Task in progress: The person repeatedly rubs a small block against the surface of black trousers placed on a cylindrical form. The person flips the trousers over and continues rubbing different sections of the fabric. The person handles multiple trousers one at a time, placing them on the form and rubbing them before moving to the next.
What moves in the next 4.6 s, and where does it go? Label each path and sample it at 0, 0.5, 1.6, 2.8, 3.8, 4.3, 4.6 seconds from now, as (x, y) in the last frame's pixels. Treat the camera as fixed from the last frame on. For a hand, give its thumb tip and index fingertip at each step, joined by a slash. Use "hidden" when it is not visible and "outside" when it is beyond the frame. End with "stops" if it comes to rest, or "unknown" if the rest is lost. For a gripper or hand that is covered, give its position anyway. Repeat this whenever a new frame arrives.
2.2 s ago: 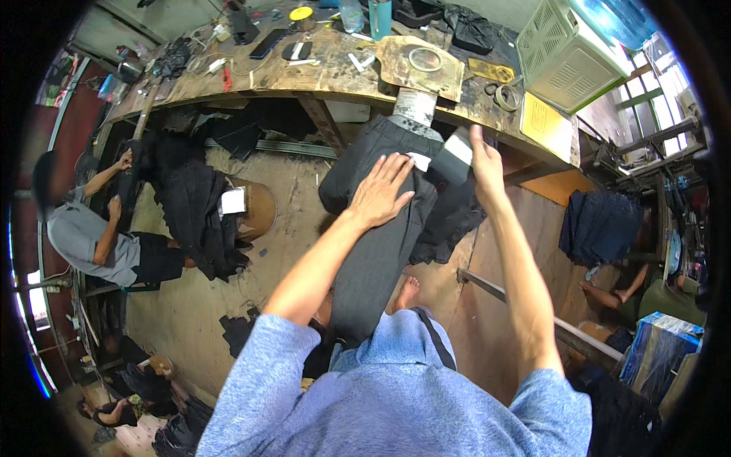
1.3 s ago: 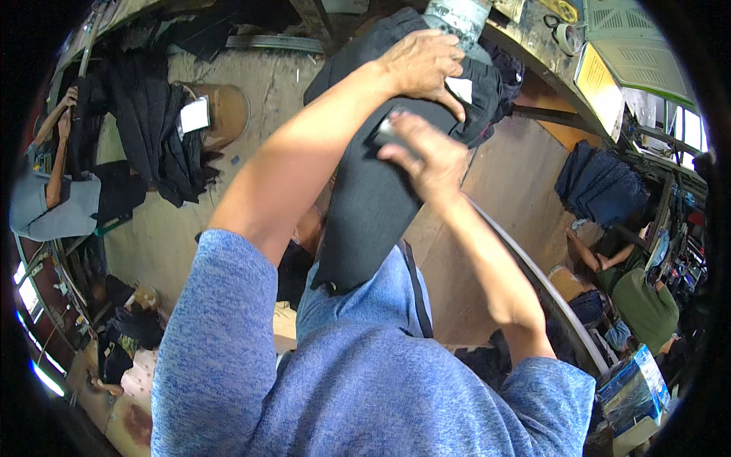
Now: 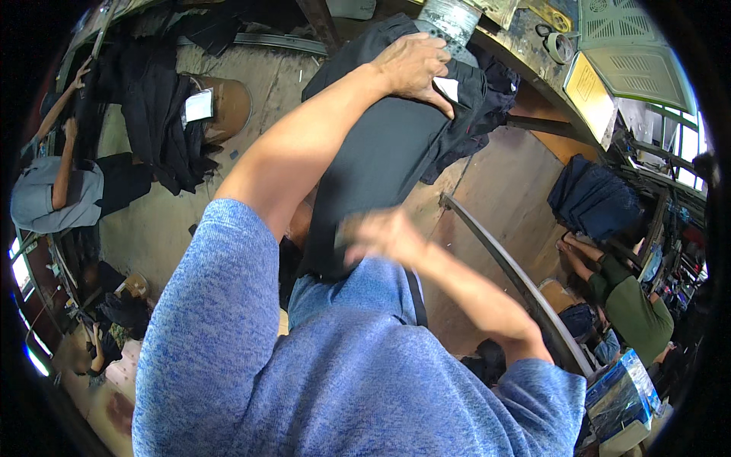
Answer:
small dark sanding block: (347, 234) (335, 260) (449, 186) (349, 180) (357, 200) (362, 213) (356, 166)
black trousers: (377, 154) (373, 161) (371, 193) (379, 147) (389, 152) (374, 158) (366, 161)
left hand: (446, 117)/(434, 75) (445, 109)/(444, 67) (353, 127)/(333, 135) (432, 115)/(402, 74) (428, 112)/(391, 76) (431, 109)/(398, 72) (433, 111)/(400, 73)
right hand: (347, 245)/(345, 220) (334, 261)/(336, 252) (431, 188)/(446, 177) (347, 210)/(352, 183) (354, 229)/(361, 203) (359, 241)/(361, 213) (358, 193)/(363, 175)

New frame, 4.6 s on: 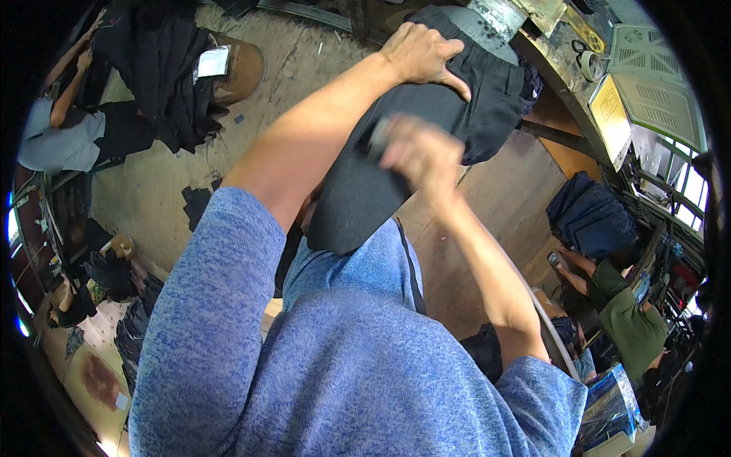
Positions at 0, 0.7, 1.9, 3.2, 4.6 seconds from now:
small dark sanding block: (383, 138) (405, 94) (387, 177) (392, 110) (400, 150)
black trousers: (388, 137) (382, 150) (390, 128) (406, 119) (404, 128)
left hand: (465, 99)/(438, 56) (319, 194)/(298, 178) (463, 126)/(490, 113) (461, 110)/(499, 100) (463, 106)/(508, 92)
right hand: (380, 166)/(387, 149) (390, 81)/(412, 65) (364, 202)/(383, 177) (364, 140)/(390, 121) (364, 181)/(380, 157)

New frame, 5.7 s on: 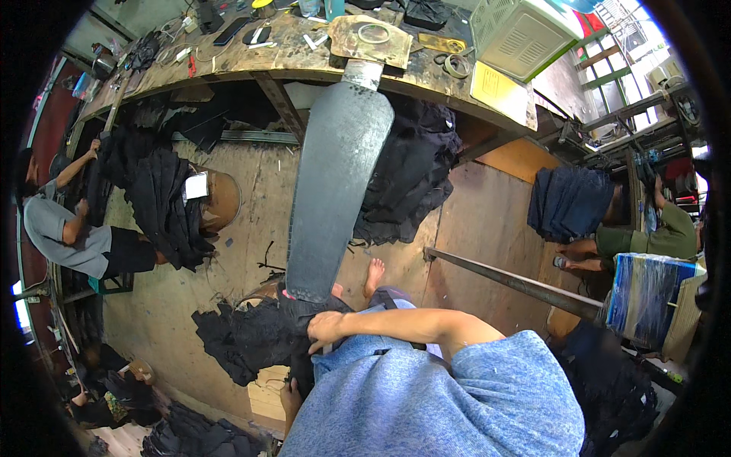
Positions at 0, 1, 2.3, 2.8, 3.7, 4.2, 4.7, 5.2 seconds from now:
small dark sanding block: hidden (381, 319) (373, 146) (368, 230) (322, 206) (323, 220) (330, 217) (308, 216)
black trousers: (299, 331) (279, 332) (261, 315) stops
black trousers: hidden hidden (333, 224) (329, 210) (332, 181) (337, 181) stops
left hand: (294, 377)/(294, 386) (260, 336)/(260, 327) (327, 190)/(315, 176) (348, 179)/(321, 161) (363, 145)/(331, 129) (360, 146)/(329, 129) (363, 146)/(337, 127) (365, 144)/(338, 125)
right hand: (311, 349)/(317, 334) (370, 310)/(387, 311) (365, 148)/(375, 142) (366, 234)/(366, 226) (319, 237)/(319, 214) (324, 240)/(325, 219) (331, 238)/(328, 213) (306, 233)/(309, 215)

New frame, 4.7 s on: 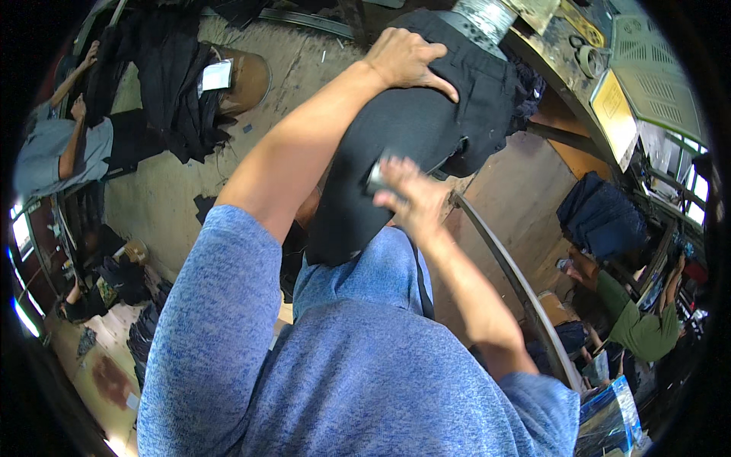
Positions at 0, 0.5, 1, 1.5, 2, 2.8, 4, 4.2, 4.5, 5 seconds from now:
small dark sanding block: (382, 175) (355, 170) (389, 104) (407, 241) (399, 162) (378, 126) (335, 177) (386, 131) (343, 217) (359, 154)
black trousers: (400, 131) (400, 134) (384, 158) (345, 221) (400, 137) (414, 124) (412, 123) (409, 122) (402, 133) (371, 139)
left hand: (451, 100)/(425, 60) (455, 99)/(428, 59) (319, 211)/(298, 196) (310, 241)/(322, 232) (460, 119)/(490, 105) (472, 120)/(500, 105) (477, 124)/(499, 114) (476, 123)/(497, 113) (482, 113)/(512, 90) (302, 265)/(302, 250)
right hand: (375, 200)/(380, 171) (348, 192)/(356, 168) (370, 96)/(397, 83) (401, 245)/(403, 235) (371, 206)/(387, 181) (354, 168)/(374, 145) (325, 185)/(336, 163) (362, 157)/(376, 136) (344, 199)/(350, 192) (352, 140)/(381, 135)

